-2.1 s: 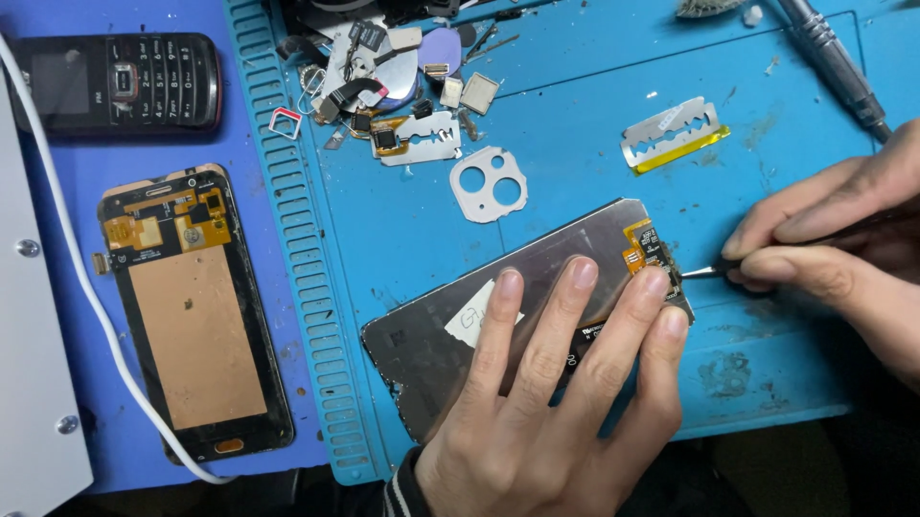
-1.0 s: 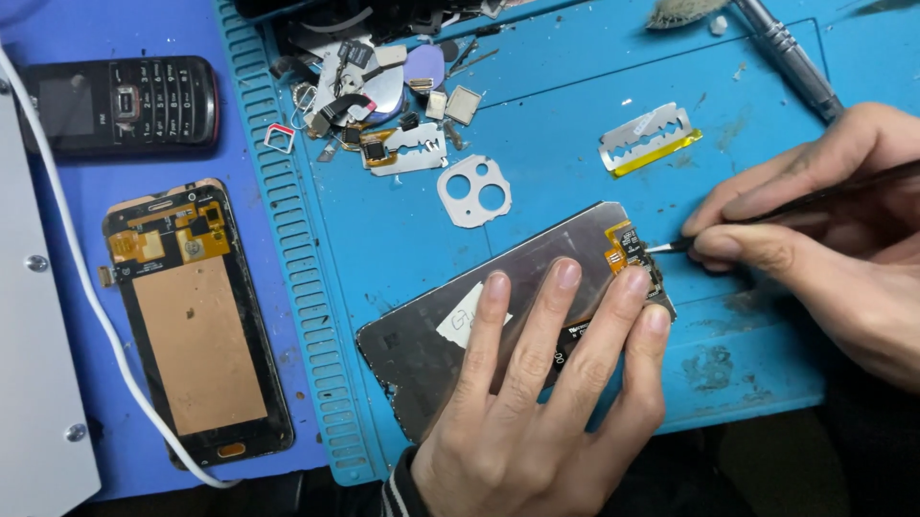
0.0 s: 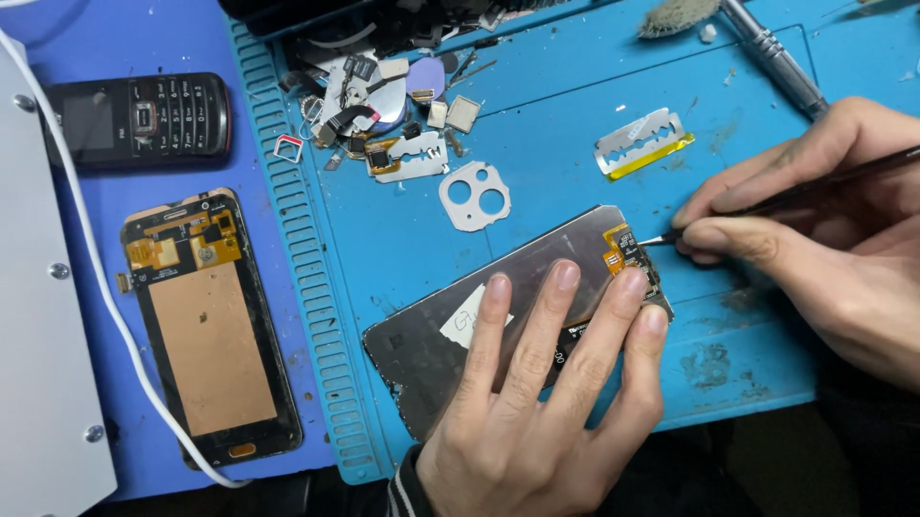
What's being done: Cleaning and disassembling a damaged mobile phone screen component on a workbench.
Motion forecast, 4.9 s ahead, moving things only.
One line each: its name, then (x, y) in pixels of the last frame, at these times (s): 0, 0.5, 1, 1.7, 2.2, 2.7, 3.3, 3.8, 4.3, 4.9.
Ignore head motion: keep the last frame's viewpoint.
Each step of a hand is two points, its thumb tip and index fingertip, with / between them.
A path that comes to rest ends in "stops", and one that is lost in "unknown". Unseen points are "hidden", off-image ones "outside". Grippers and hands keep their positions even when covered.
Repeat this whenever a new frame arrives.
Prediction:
black tweezers: (788, 197) (787, 199) (790, 204) (787, 202) (789, 202) (785, 198) (783, 200) (790, 219) stops
right hand: (697, 237)/(748, 214) (711, 230)/(763, 192) (716, 235)/(765, 189) (715, 237)/(766, 191) (719, 236)/(766, 190) (710, 230)/(763, 188) (706, 225)/(759, 193) (711, 245)/(763, 203) (696, 241)/(752, 216) (699, 248)/(758, 215)

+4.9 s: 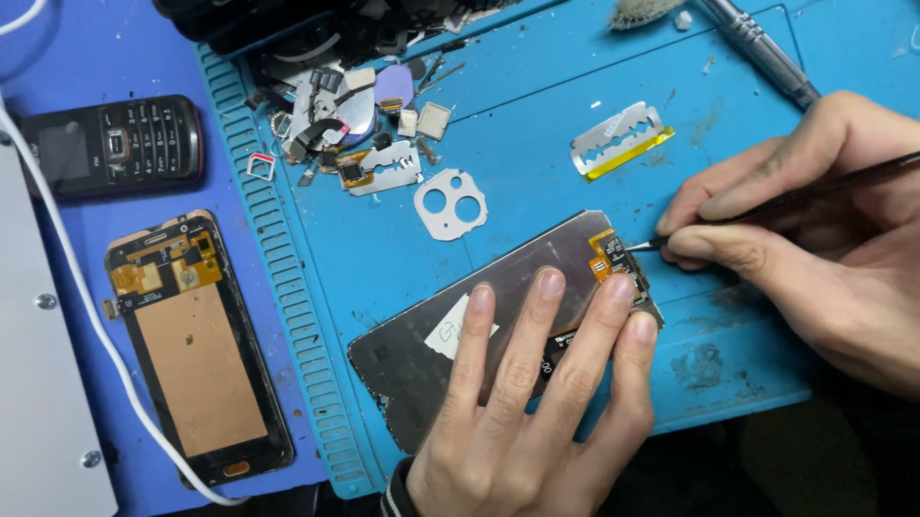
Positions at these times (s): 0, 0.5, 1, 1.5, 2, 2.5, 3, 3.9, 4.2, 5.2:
black tweezers: (778, 205) (784, 190) (783, 189) (778, 203) (784, 189) (775, 196) (771, 193) (779, 222) (784, 236) (777, 201)
right hand: (685, 246)/(741, 209) (679, 240)/(732, 211) (675, 239)/(722, 217) (677, 246)/(734, 213) (677, 239)/(725, 213) (674, 243)/(735, 212) (681, 235)/(750, 200) (684, 264)/(743, 235) (693, 271)/(747, 243) (686, 257)/(744, 227)

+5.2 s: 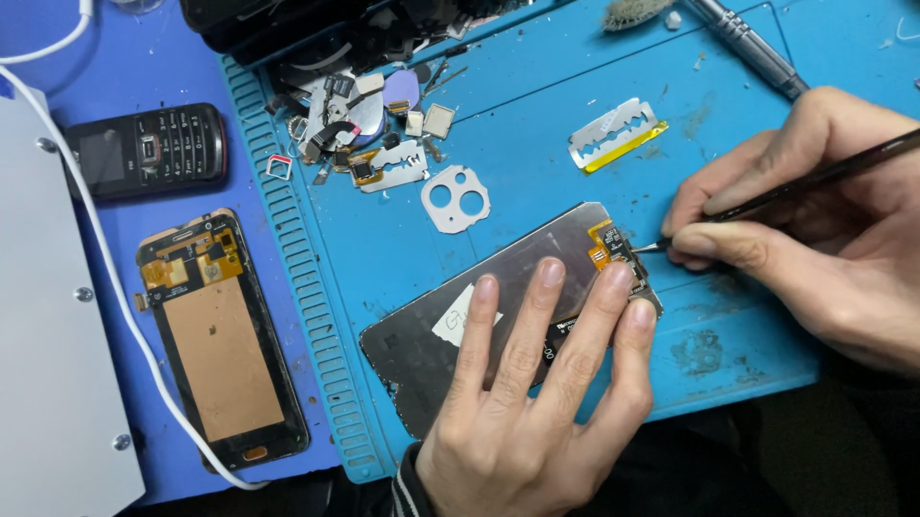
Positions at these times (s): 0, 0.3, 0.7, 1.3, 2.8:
black tweezers: (783, 191) (793, 207) (792, 207) (782, 213) (773, 268)
left hand: (625, 330)/(638, 309) (627, 330)/(638, 310) (628, 332)/(639, 311) (624, 335)/(637, 310) (604, 334)/(611, 330)
right hand: (694, 249)/(751, 217) (700, 253)/(758, 225) (701, 255)/(763, 225) (704, 257)/(763, 222) (720, 273)/(755, 231)

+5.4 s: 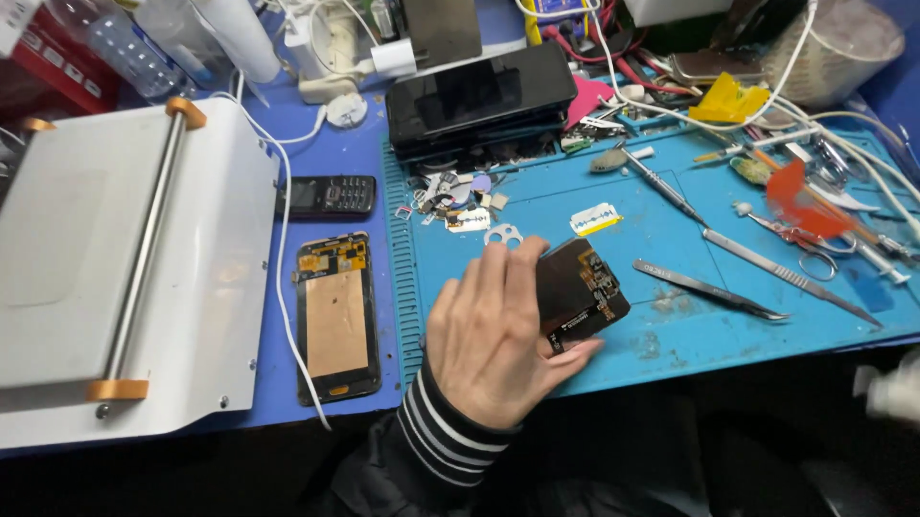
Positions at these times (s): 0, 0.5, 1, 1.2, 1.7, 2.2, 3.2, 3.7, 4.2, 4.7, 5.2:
phone screen panel with orange flex cable and white sticker: (543, 304) (540, 315) (511, 317) (493, 331) (493, 331) (493, 331) (493, 331) (510, 331) (523, 349) (539, 346) (553, 347)
dirty white cloth: hidden hidden (766, 333) (732, 334) (708, 399) (640, 415) (706, 414) (722, 419) (667, 371) (673, 383) (676, 381)
left hand: (594, 332)/(533, 237) (575, 357)/(522, 242) (556, 344)/(501, 252) (612, 387)/(545, 249) (576, 446)/(632, 321) (609, 434)/(635, 398) (661, 434)/(689, 426) (590, 359)/(509, 255) (583, 353)/(540, 288) (608, 364)/(576, 288) (614, 351)/(596, 297)

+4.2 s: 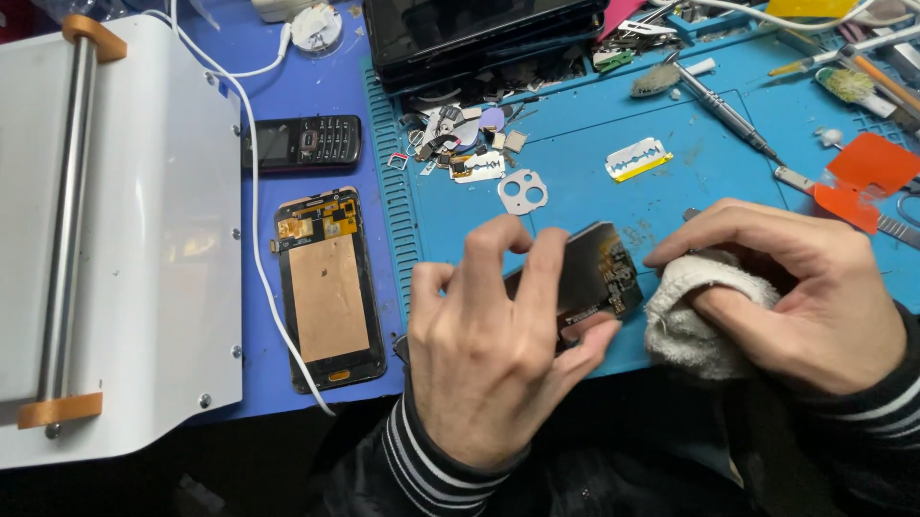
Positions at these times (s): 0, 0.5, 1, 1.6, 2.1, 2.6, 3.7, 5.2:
phone screen panel with orange flex cable and white sticker: (529, 309) (551, 312) (569, 308) (570, 307) (567, 306) (565, 305) (557, 316) (558, 316)
dirty white cloth: (704, 319) (711, 333) (713, 329) (714, 331) (711, 341) (708, 340) (691, 341) (703, 345)
left hand: (604, 306)/(550, 228) (646, 334)/(602, 229) (650, 311)/(627, 239) (655, 313)/(628, 240) (647, 313)/(625, 239) (650, 315)/(624, 237) (657, 332)/(628, 236) (660, 339)/(626, 231)
right hand: (710, 304)/(670, 261) (711, 336)/(682, 286) (700, 342)/(689, 287) (713, 336)/(687, 288) (706, 345)/(684, 300) (708, 347)/(681, 305) (685, 338)/(672, 293) (698, 338)/(677, 305)

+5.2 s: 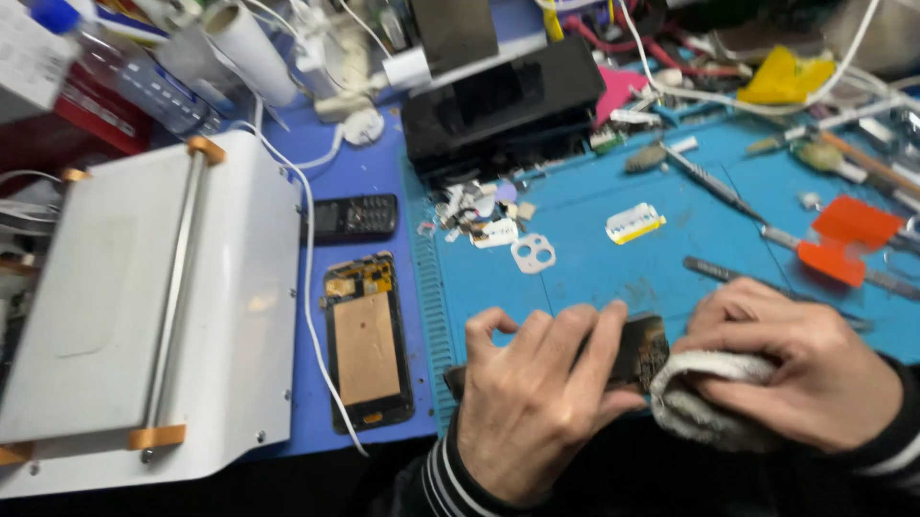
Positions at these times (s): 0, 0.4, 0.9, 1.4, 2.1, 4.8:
phone screen panel with orange flex cable and white sticker: (563, 368) (571, 359) (574, 357) (570, 358) (568, 360) (571, 390)
left hand: (650, 386)/(614, 296) (649, 377)/(615, 301) (651, 372)/(618, 301) (652, 378)/(614, 305) (651, 383)/(610, 305) (548, 415)/(496, 347)
right hand: (708, 394)/(684, 361) (709, 388)/(680, 348) (704, 407)/(682, 353) (697, 409)/(679, 353) (697, 404)/(678, 355) unknown

